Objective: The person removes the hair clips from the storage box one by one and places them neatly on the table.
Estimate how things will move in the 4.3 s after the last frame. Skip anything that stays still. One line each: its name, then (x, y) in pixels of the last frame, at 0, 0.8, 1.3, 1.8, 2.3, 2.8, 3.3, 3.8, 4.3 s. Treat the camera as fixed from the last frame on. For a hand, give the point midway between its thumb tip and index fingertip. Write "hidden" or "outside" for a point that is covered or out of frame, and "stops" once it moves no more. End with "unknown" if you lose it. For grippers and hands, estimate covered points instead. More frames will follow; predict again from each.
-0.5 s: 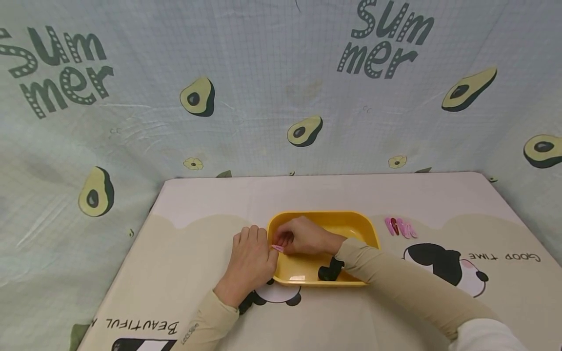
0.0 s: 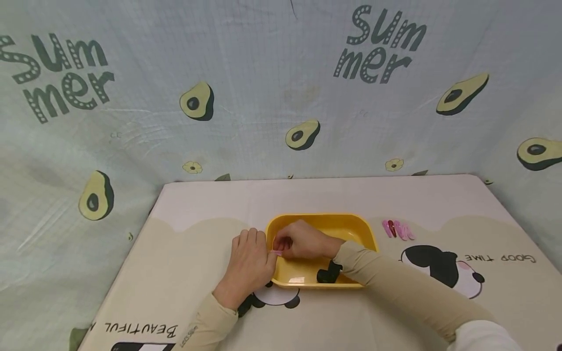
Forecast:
pink hair clip: hidden hidden (287, 241) (293, 239) (309, 235) (326, 231) (343, 225) (360, 218) (380, 216)
right hand: (274, 252) (278, 249) (284, 245) (291, 239) (303, 235) (319, 227) (336, 221) (353, 214) (372, 212)

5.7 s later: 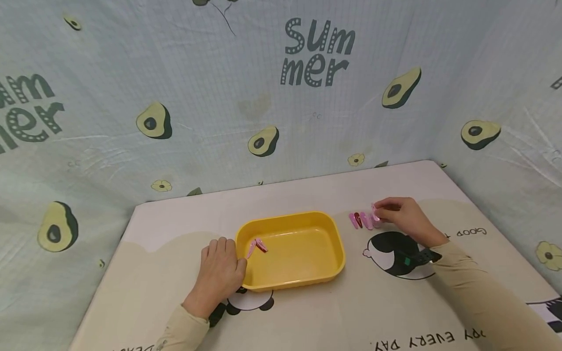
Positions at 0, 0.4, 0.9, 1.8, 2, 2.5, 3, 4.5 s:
right hand: (370, 209) (375, 212) (376, 216) (374, 217) (375, 216) (376, 208) (366, 198) (284, 211)

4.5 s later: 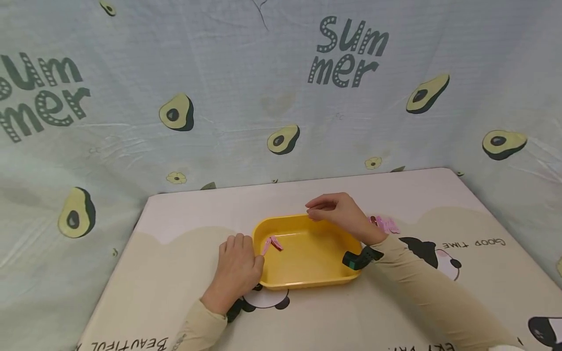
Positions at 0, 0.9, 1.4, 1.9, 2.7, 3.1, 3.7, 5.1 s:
right hand: (305, 211) (275, 224) (274, 231) (274, 233) (270, 237) (270, 241) (274, 245) (278, 248)

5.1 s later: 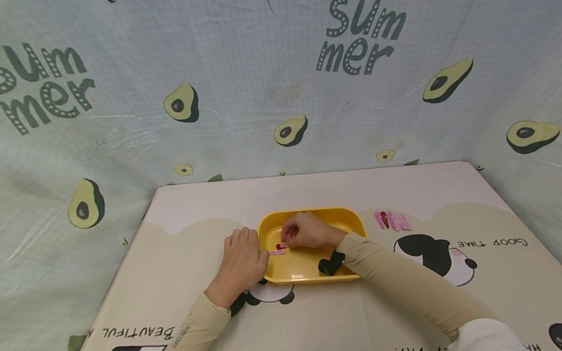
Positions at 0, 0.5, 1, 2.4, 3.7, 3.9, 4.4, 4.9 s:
pink hair clip: (284, 244) (284, 241) (287, 239) (318, 225) (382, 204) (392, 205) (411, 210) (421, 215)
right hand: (284, 243) (282, 242) (282, 238) (309, 222) (376, 200) (386, 200) (405, 205) (415, 210)

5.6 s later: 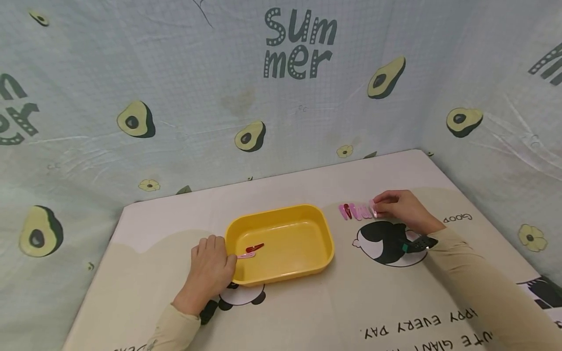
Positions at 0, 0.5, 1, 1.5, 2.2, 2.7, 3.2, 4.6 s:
right hand: (370, 204) (368, 205) (367, 205) (370, 198) (353, 187) (326, 189) (299, 194) (247, 221)

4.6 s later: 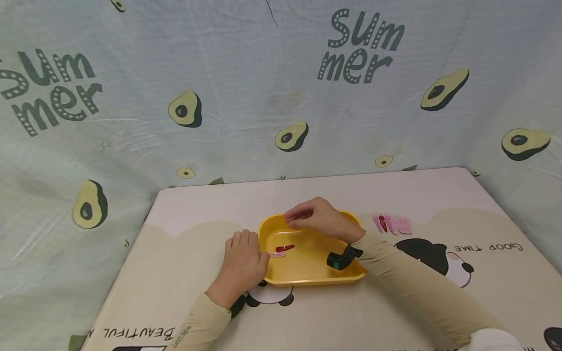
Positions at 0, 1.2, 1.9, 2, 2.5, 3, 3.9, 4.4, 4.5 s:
right hand: (283, 222) (279, 240) (279, 245) (280, 245) (282, 247) (282, 246) (284, 245) (288, 241) (289, 240)

